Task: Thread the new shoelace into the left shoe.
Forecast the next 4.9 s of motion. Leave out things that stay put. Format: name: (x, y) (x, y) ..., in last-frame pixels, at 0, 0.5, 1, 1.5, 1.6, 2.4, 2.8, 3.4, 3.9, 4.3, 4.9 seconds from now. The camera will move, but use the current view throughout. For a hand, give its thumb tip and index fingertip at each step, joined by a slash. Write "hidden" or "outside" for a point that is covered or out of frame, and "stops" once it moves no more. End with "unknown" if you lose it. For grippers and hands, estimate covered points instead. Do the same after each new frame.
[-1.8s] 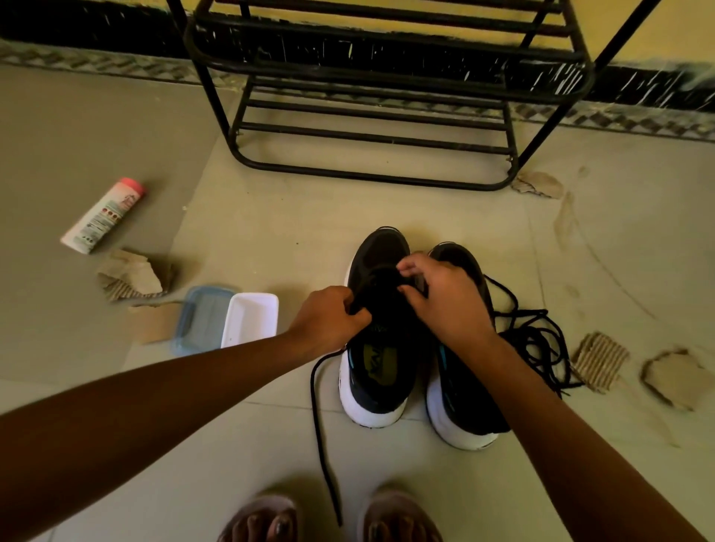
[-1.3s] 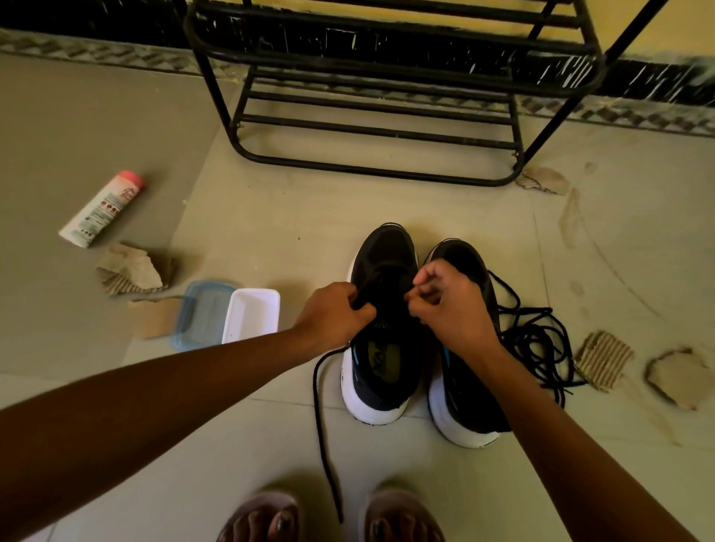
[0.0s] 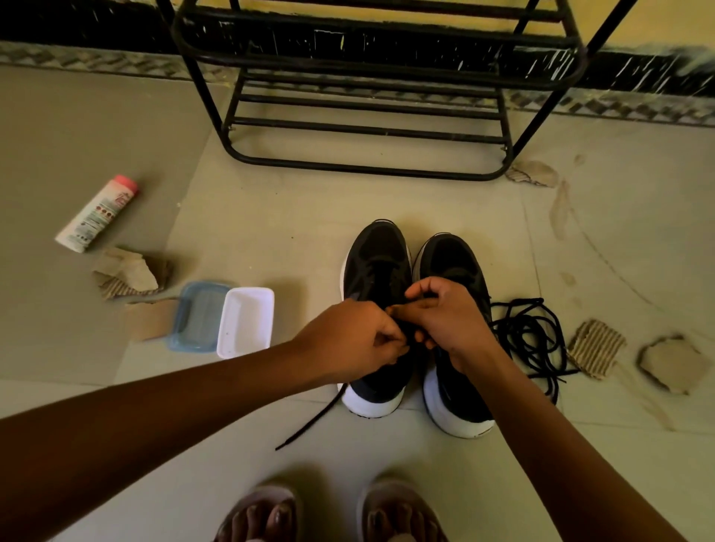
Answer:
black sneaker with white sole: (375, 302) (375, 323) (375, 321) (376, 326) (376, 326) (376, 326) (376, 320) (378, 323) (379, 320) (377, 325) (374, 317)
black shoelace: (389, 315) (395, 298) (459, 229) (481, 208) (465, 203) (395, 163) (413, 261) (402, 262) (403, 259) (397, 258) (354, 262)
left hand: (402, 340)/(403, 351) (385, 290)/(385, 279) (379, 311)/(367, 285) (408, 262)/(400, 208) (438, 243)/(440, 177) (369, 151)/(374, 146) (389, 293)/(389, 282) (386, 290)/(395, 279) (389, 276)/(393, 271) (375, 274)/(380, 277) (320, 203)/(331, 214)
right hand: (388, 304)/(404, 298) (401, 296)/(420, 284) (507, 201)/(497, 192) (534, 174)/(520, 157) (509, 174)/(497, 158) (453, 240)/(443, 256) (411, 277)/(411, 269) (408, 269)/(406, 256) (397, 270)/(413, 261) (391, 306)/(407, 256) (400, 318)/(403, 276)

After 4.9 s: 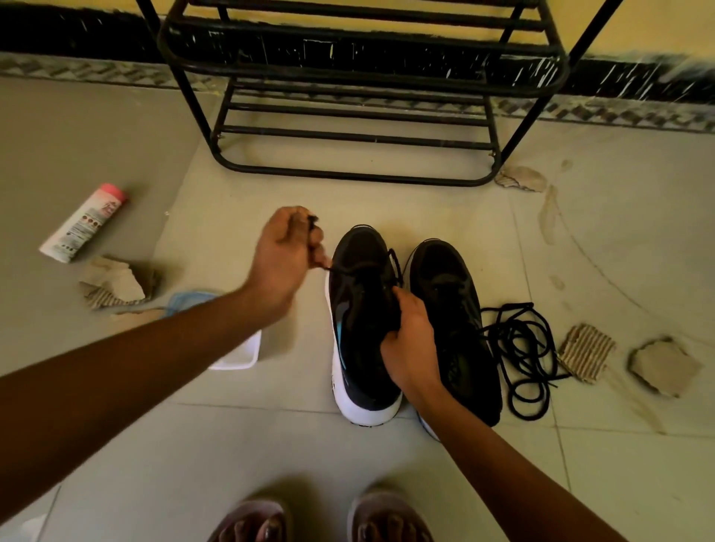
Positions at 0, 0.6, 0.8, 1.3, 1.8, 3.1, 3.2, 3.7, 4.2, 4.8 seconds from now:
black shoelace: (341, 269) (304, 290) (364, 285) (360, 312) (332, 312) (371, 274) (369, 273) (358, 284) stops
left hand: (306, 211)/(316, 222) (288, 282)/(285, 280) (369, 290)/(361, 275) (372, 332)/(359, 339) (364, 271)/(370, 275) (366, 280)/(377, 255) (359, 274)/(367, 265) (348, 279)/(361, 270) (342, 282)/(346, 282) (354, 284)/(360, 281)
right hand: (389, 324)/(392, 283) (394, 327)/(397, 285) (390, 326)/(392, 286) (390, 322)/(399, 286) (391, 327)/(397, 286) (372, 280)/(366, 288) (380, 282)/(372, 283) (353, 300)/(361, 290) (358, 304)/(363, 290) (360, 304)/(363, 291)

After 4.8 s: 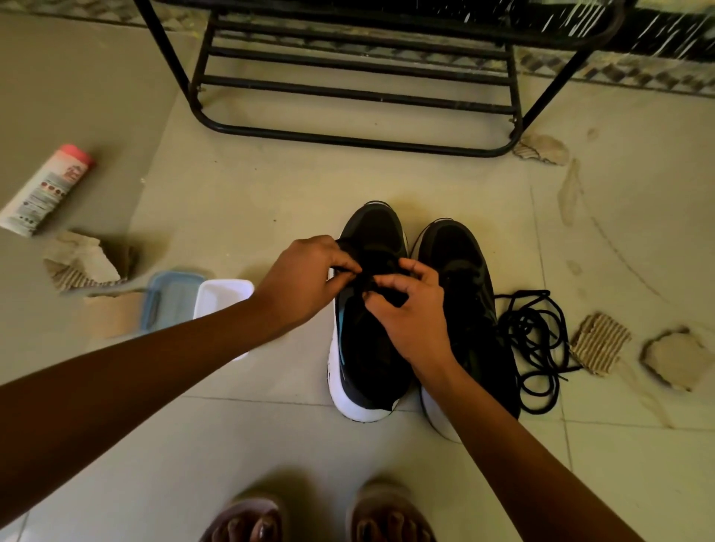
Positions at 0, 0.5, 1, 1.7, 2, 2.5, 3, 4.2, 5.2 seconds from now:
black sneaker with white sole: (364, 315) (368, 317) (368, 317) (375, 317) (373, 316) (378, 319) (382, 316) (387, 319) (387, 319)
black shoelace: (360, 272) (366, 278) (373, 277) (396, 265) (500, 275) (389, 286) (400, 299) (423, 262) (441, 233)
left hand: (356, 271)/(363, 267) (354, 275)/(359, 270) (367, 275)/(369, 270) (362, 312)/(337, 326) (355, 312)/(339, 329) (365, 313)/(346, 326) (368, 309)/(352, 332) (385, 282)/(372, 273) (375, 213)/(383, 216)
right hand: (362, 292)/(366, 278) (363, 292)/(366, 277) (376, 288)/(370, 277) (428, 262)/(423, 264) (694, 228)/outside (388, 288)/(389, 268) (407, 295)/(404, 293) (465, 243)/(454, 265) (510, 271)/(519, 268)

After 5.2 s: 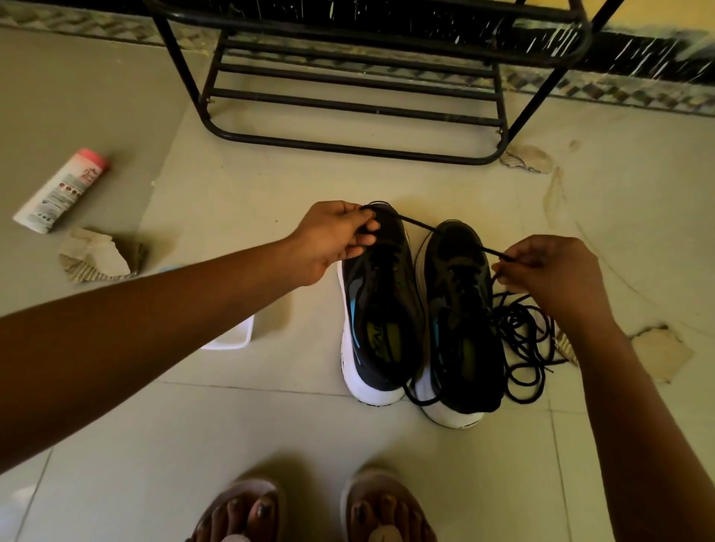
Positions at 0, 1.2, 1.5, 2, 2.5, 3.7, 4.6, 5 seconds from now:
black shoelace: (430, 228) (421, 234) (422, 237) (424, 233) (415, 241) (315, 310) (334, 345) (345, 379)
left hand: (370, 210)/(377, 213) (397, 237)/(414, 245) (385, 256)/(389, 256) (394, 289)/(391, 254) (393, 280)/(392, 261) (268, 327)/(262, 340) (377, 305)/(363, 319) (382, 328)/(392, 332)
right hand: (494, 264)/(502, 260) (422, 248)/(419, 236) (430, 256)/(421, 241) (411, 264)/(421, 251) (403, 262)/(417, 251) (396, 294)/(404, 276) (397, 296)/(406, 282) (392, 300)/(404, 286)

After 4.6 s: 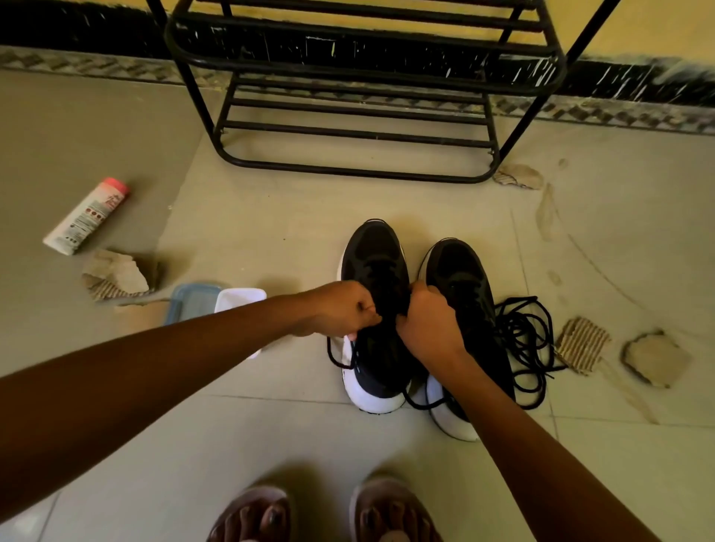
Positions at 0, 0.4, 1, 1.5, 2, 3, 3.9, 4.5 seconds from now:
black shoelace: (341, 352) (351, 384) (353, 379) (376, 322) (345, 245) (326, 185) (364, 283) (367, 286)
left hand: (381, 314)/(368, 328) (386, 335)/(396, 339) (373, 324)/(392, 326) (399, 338)/(385, 327) (355, 211)/(366, 218) (280, 94)/(292, 64) (360, 285)/(362, 281) (368, 281)/(372, 279)
right hand: (399, 306)/(408, 293) (395, 310)/(405, 297) (389, 327)/(398, 277) (386, 308)/(382, 299) (393, 314)/(400, 300) (389, 315)/(397, 297) (361, 303)/(367, 294) (359, 302)/(365, 293)

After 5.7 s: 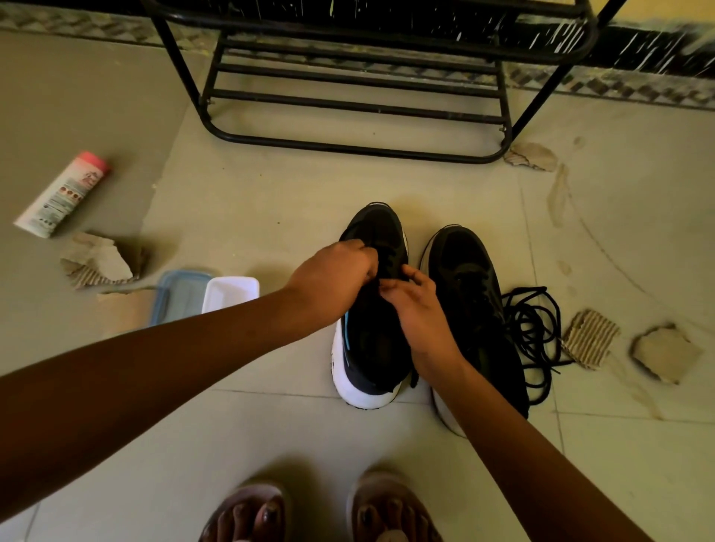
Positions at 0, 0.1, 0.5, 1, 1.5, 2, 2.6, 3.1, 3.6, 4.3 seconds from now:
black shoelace: (377, 274) (375, 274) (373, 277) (382, 277) (460, 289) (384, 287) (394, 306) (397, 301) (403, 252) (409, 232)
left hand: (365, 266)/(370, 264) (363, 271)/(370, 271) (362, 276)/(367, 274) (373, 311)/(345, 303) (356, 309)/(339, 321) (359, 308)/(339, 324) (363, 306)/(351, 326) (368, 304)/(345, 319) (398, 273)/(410, 211) (383, 230)/(383, 227)
right hand: (371, 286)/(363, 284) (381, 286)/(366, 283) (377, 285)/(374, 277) (395, 286)/(389, 282) (610, 258)/(619, 266) (389, 283)/(390, 282) (409, 306)/(397, 311) (408, 305)/(415, 301) (409, 244)/(410, 244) (446, 257)/(443, 260)

